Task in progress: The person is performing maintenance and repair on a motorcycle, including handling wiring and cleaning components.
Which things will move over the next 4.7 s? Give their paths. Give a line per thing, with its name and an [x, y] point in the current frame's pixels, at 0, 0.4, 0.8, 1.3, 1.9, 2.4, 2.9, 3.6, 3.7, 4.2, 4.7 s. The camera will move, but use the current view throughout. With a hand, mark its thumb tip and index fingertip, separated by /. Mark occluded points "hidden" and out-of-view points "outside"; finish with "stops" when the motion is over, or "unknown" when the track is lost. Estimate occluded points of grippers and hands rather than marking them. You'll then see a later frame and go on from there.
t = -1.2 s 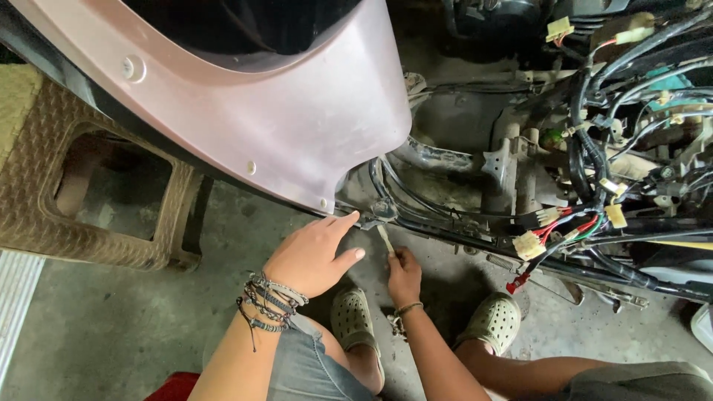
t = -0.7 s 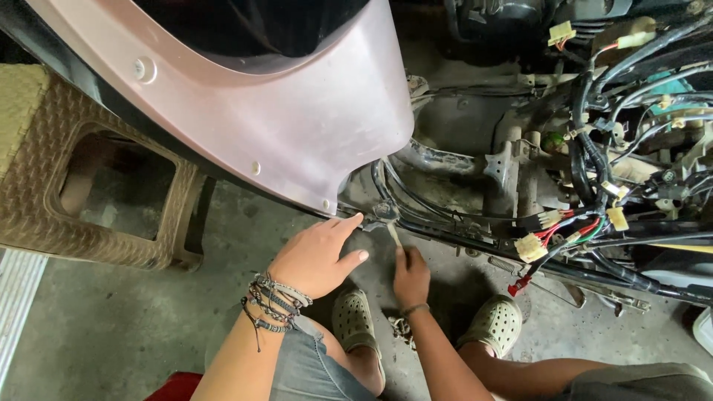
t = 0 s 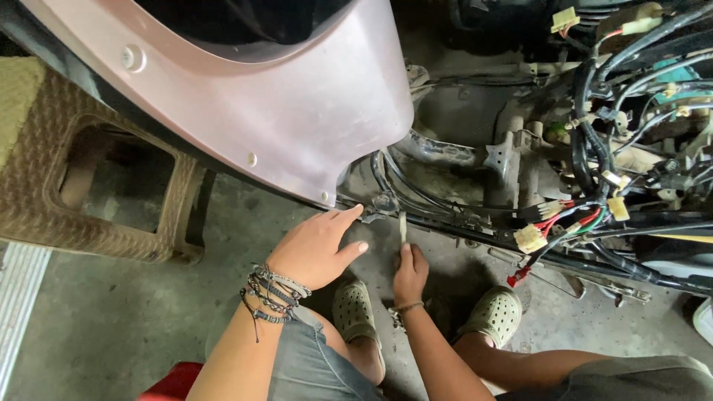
small pale cleaning brush: [402, 228] [387, 247] [380, 242] [396, 231] [418, 248] [425, 242] [445, 253] [451, 263] [444, 270] [458, 248] hidden
left hand: [359, 241]/[360, 207] [358, 243]/[360, 209] [359, 242]/[362, 208] [360, 244]/[365, 208] [363, 246]/[367, 210] [362, 246]/[366, 210] [372, 255]/[379, 219] [426, 297]/[437, 256] [426, 291]/[431, 253] [441, 243]/[430, 219] [440, 241]/[441, 234]
right hand: [408, 245]/[395, 254] [390, 259]/[395, 264] [384, 253]/[377, 268] [394, 247]/[395, 250] [417, 266]/[418, 264] [426, 257]/[425, 252] [449, 264]/[436, 275] [457, 278]/[451, 295] [453, 284]/[445, 301] [462, 262]/[455, 269] [468, 273]/[463, 286]

